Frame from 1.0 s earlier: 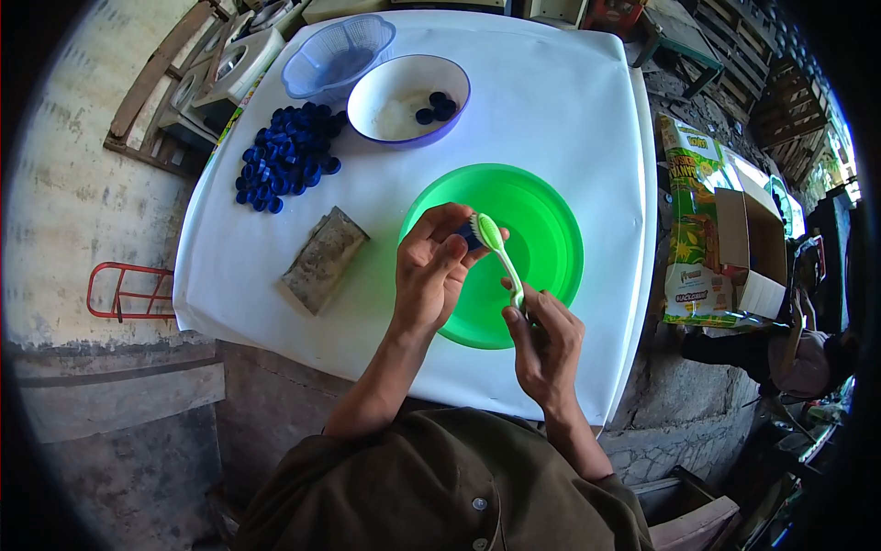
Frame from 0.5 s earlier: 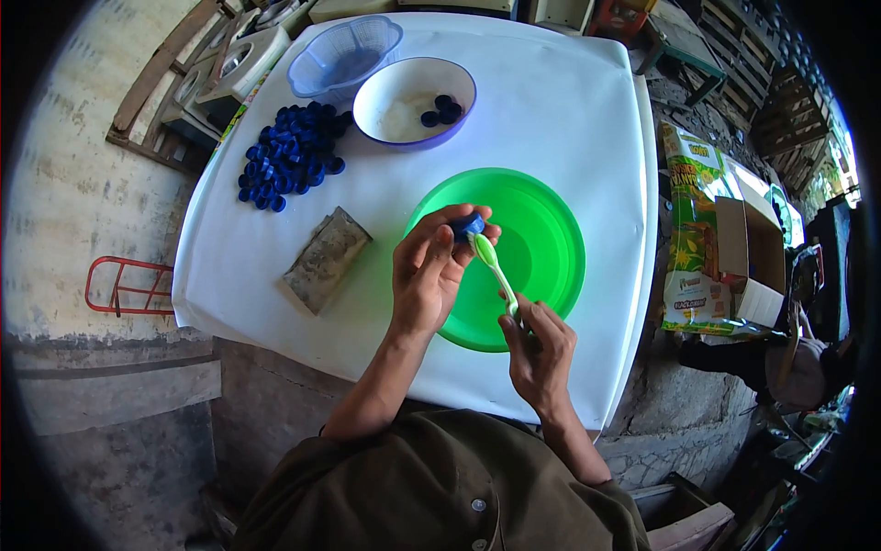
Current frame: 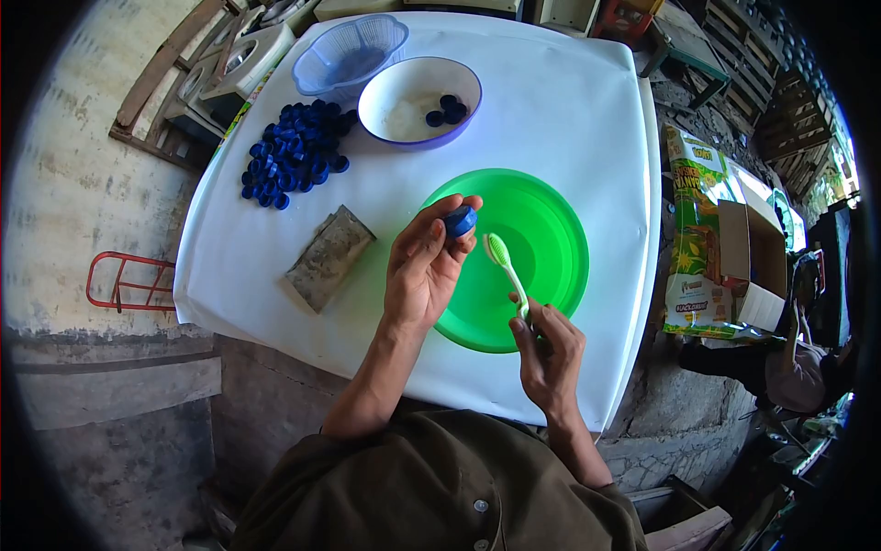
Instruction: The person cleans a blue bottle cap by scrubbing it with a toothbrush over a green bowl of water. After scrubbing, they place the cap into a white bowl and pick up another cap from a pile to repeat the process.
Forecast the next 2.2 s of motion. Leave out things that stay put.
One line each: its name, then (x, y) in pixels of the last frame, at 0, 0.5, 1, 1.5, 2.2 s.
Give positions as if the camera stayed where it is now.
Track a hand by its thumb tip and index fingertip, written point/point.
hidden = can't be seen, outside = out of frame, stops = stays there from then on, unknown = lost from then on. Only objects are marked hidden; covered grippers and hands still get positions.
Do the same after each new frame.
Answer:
blue bottle cap: (460, 220) (465, 232) (471, 232) stops
green and white toothbrush: (516, 284) (516, 287) (516, 284) (497, 278) (496, 274)
left hand: (432, 225)/(457, 200) (450, 241)/(465, 203) (453, 238)/(472, 203) (442, 233)/(464, 211) (454, 240)/(456, 212)
right hand: (513, 322)/(518, 297) (513, 324)/(518, 301) (511, 322)/(515, 299) (496, 315)/(502, 289) (494, 312)/(501, 285)

